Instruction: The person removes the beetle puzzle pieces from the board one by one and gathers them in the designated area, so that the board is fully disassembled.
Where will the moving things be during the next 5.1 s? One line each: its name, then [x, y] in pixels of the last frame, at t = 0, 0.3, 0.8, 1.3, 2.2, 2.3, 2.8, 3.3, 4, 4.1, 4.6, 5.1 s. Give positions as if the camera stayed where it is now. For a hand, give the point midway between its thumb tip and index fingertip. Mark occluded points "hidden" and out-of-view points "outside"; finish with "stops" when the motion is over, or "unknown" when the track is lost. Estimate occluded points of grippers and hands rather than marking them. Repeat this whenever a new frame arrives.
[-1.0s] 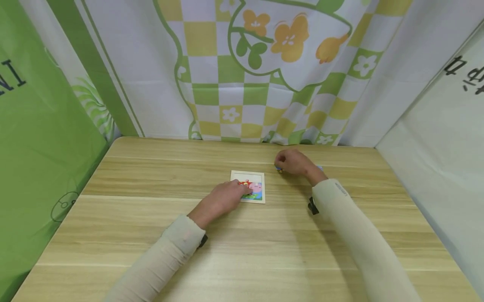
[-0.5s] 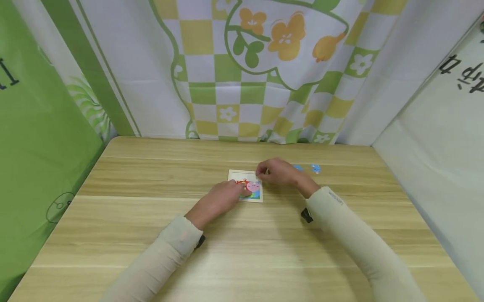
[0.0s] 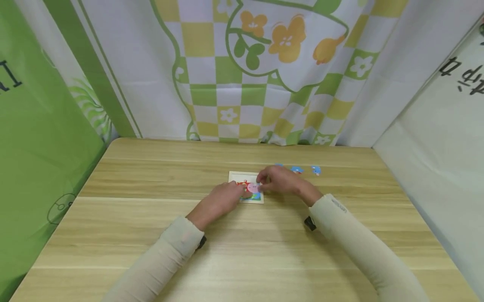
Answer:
pink puzzle piece: [255, 187] [255, 187] [254, 186] [255, 186] [265, 182] [271, 182] [302, 183] [319, 185] stops
right hand: [261, 186] [261, 188] [261, 187] [262, 182] [273, 176] [278, 176] [309, 179] [325, 179] [324, 180] [324, 180] [315, 179] [281, 185]

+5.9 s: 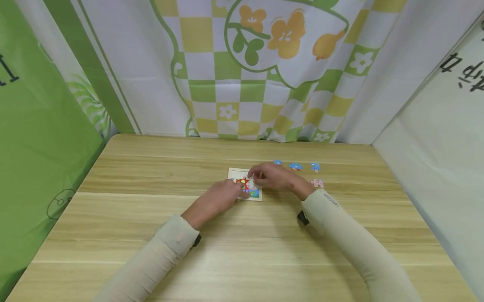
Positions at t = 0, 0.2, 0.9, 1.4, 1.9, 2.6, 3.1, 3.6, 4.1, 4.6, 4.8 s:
red spotted puzzle piece: [245, 182] [245, 182] [244, 183] [244, 183] [244, 183] [244, 183] [245, 181] [267, 178] [290, 179] [299, 179] [299, 179]
right hand: [255, 180] [254, 182] [254, 182] [255, 182] [253, 182] [251, 179] [254, 177] [274, 173] [296, 174] [305, 176] [304, 175]

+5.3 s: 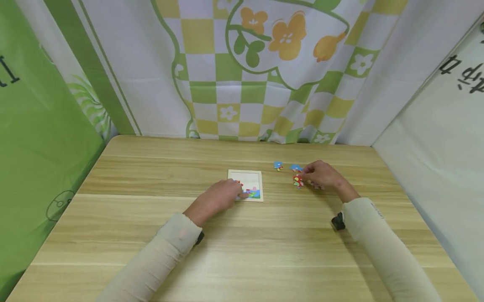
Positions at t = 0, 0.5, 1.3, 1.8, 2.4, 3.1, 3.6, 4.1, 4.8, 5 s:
blue, red and yellow puzzle piece: [238, 183] [238, 183] [238, 183] [238, 183] [238, 183] [235, 181] [237, 180] [254, 177] [278, 178] [278, 179]
left hand: [247, 195] [245, 196] [245, 197] [251, 201] [252, 201] [252, 203] [251, 204] stops
right hand: [303, 177] [304, 177] [276, 175] [256, 181] [249, 183] [246, 181] [246, 181] [264, 176] [287, 178] [286, 178]

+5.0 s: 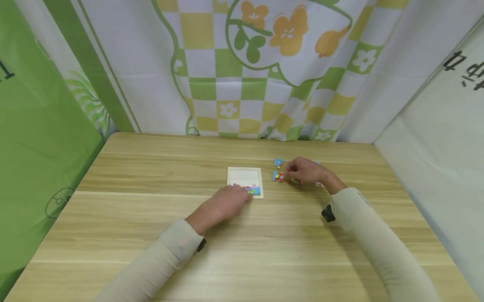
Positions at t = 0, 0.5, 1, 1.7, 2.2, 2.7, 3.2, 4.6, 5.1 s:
blue, green and pink corner puzzle piece: [256, 190] [256, 190] [256, 190] [255, 191] [255, 190] [255, 190] [267, 187] [320, 196] hidden
right hand: [287, 176] [287, 175] [268, 185] [261, 191] [262, 190] [263, 186] [274, 184] [326, 192] [304, 189]

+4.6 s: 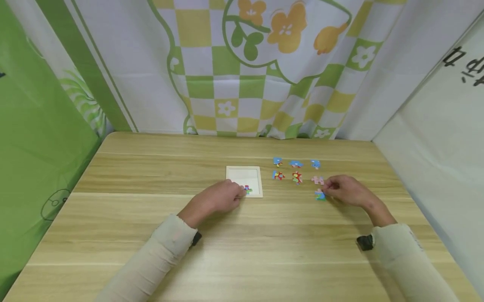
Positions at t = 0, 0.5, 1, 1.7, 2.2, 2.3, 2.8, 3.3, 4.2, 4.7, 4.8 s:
green and purple puzzle piece: [247, 190] [247, 190] [247, 190] [244, 190] [244, 190] [244, 189] [244, 190] [270, 191] [298, 194] stops
left hand: [239, 199] [248, 194] [237, 188] [235, 190] stops
right hand: [325, 191] [304, 188] [266, 187] [251, 189] [252, 188] [252, 189] [252, 186] [277, 185] [305, 190] stops

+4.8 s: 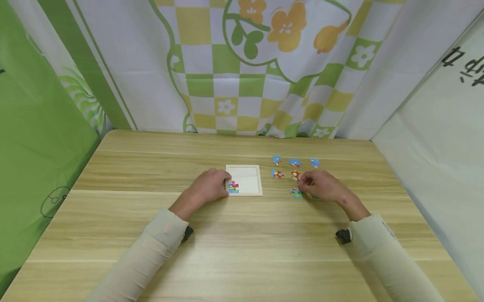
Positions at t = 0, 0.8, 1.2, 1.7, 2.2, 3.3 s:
red, green and blue corner puzzle piece: [234, 187] [234, 187] [234, 187] [234, 187] [234, 186] [267, 185]
right hand: [302, 187] [266, 188] [247, 186] [242, 188] [242, 186] [275, 182]

